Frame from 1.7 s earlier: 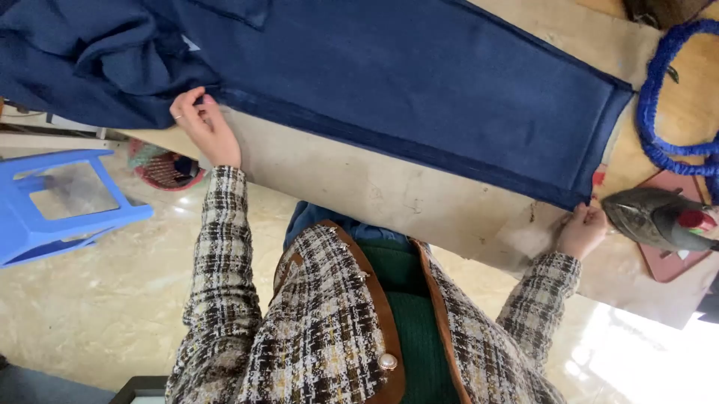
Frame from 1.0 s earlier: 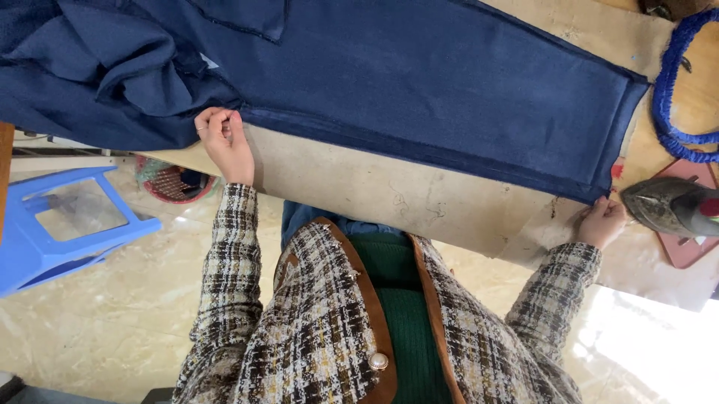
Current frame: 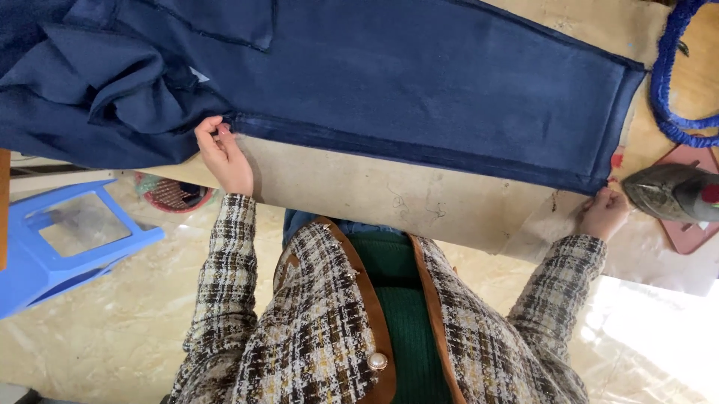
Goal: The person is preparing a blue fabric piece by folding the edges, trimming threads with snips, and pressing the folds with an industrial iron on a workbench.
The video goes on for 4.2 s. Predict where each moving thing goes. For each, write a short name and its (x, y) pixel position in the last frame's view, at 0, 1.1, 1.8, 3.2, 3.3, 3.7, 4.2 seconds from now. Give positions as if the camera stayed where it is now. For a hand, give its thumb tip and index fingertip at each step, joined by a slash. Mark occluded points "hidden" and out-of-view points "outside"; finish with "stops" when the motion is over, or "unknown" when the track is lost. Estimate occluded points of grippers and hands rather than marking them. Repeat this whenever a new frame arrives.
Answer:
navy blue trousers: (337, 79) (342, 75) (360, 77) (377, 76) (377, 77) (380, 76) (372, 73)
left hand: (218, 129)/(220, 120) (226, 129)/(214, 104) (236, 129)/(239, 120) (243, 138)/(248, 125) (243, 138)/(248, 125) (245, 134)/(246, 122) (235, 126)/(237, 122)
right hand: (609, 186)/(599, 195) (609, 187)/(599, 195) (609, 187)/(599, 194) (627, 197)/(616, 191) (631, 200)/(620, 193) (640, 200)/(619, 199) (605, 190)/(607, 192)

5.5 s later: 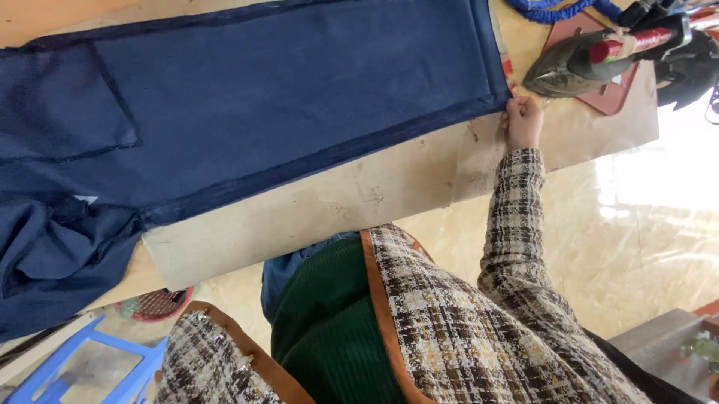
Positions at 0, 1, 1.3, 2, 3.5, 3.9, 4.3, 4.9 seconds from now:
navy blue trousers: (242, 118) (235, 114) (231, 122) (207, 129) (204, 133) (205, 131) (206, 132) (219, 128)

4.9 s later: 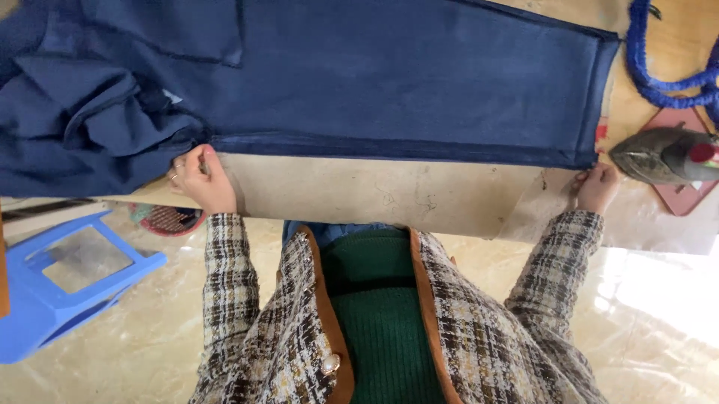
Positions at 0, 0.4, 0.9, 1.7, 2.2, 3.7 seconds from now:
navy blue trousers: (320, 81) (327, 75) (330, 73) (334, 74) (333, 74) (375, 67)
left hand: (208, 150)/(211, 149) (208, 145)/(210, 147) (211, 143)/(211, 151) (209, 142)/(206, 150) (218, 140)/(209, 143) (505, 180)/(501, 147)
right hand: (601, 166)/(593, 166) (606, 157)/(594, 170) (596, 156)/(592, 165) (590, 154)/(586, 162) (586, 155)/(583, 163) outside

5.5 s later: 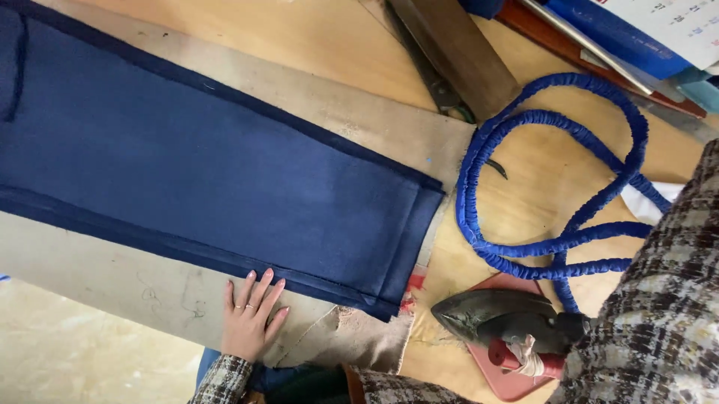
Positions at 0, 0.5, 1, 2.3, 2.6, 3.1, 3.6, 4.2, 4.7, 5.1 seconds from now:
navy blue trousers: (146, 146) (146, 146) (146, 146) (146, 146) (146, 146) (165, 157) (192, 194) (229, 218) (191, 234) (190, 229)
metal thread snips: hidden hidden hidden (265, 328) (283, 338) (396, 313) (388, 342) (357, 365) (366, 358) (361, 357)
left hand: (287, 309)/(283, 281) (289, 308)/(286, 282) (286, 306)/(284, 281) (235, 334)/(248, 314) (235, 324)/(247, 312) (293, 351)/(301, 335) (354, 338)/(355, 330) (312, 377)/(319, 374) (288, 396)/(298, 389) (328, 369)/(306, 368)

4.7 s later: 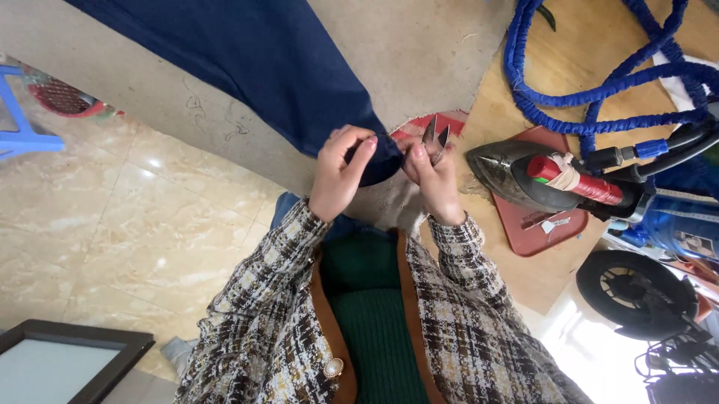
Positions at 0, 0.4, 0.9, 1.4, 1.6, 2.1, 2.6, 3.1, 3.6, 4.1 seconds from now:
navy blue trousers: (247, 50) (245, 48) (249, 49) (248, 48) (249, 48) (250, 47) (255, 49) (270, 58) stops
metal thread snips: (435, 143) (432, 138) (469, 137) (410, 157) (411, 155) (410, 152) (413, 151) (425, 169) (413, 154) (411, 154)
left hand: (374, 139)/(380, 142) (393, 161)/(385, 130) (380, 150)/(382, 142) (380, 144)/(382, 138) (383, 146)/(385, 138) (385, 148)/(389, 139) (389, 155)/(384, 146) (385, 171)/(388, 189) (391, 179)/(374, 147) (378, 170)/(383, 157)
right hand: (410, 147)/(401, 148) (396, 144)/(399, 148) (445, 130)/(431, 142) (406, 162)/(402, 163) (399, 157)/(407, 161) (398, 153)/(406, 161) (392, 151)/(396, 138) (390, 169)/(398, 166) (394, 169)/(396, 173) (393, 169)/(394, 173)

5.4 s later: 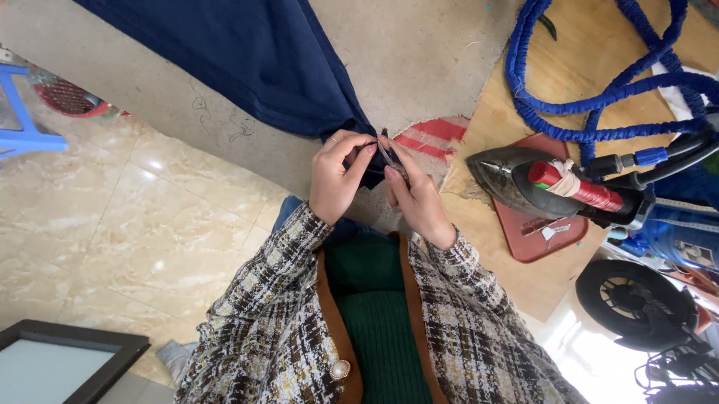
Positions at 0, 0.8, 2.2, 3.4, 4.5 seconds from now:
metal thread snips: (392, 158) (391, 161) (392, 164) (398, 181) (413, 149)
left hand: (372, 144)/(375, 140) (367, 142)/(374, 138) (372, 147)/(377, 144) (375, 151)/(377, 151) (378, 161)/(383, 144)
right hand: (387, 169)/(380, 140) (388, 170)/(379, 138) (389, 175)/(383, 138) (394, 171)/(388, 142) (388, 151)/(386, 150)

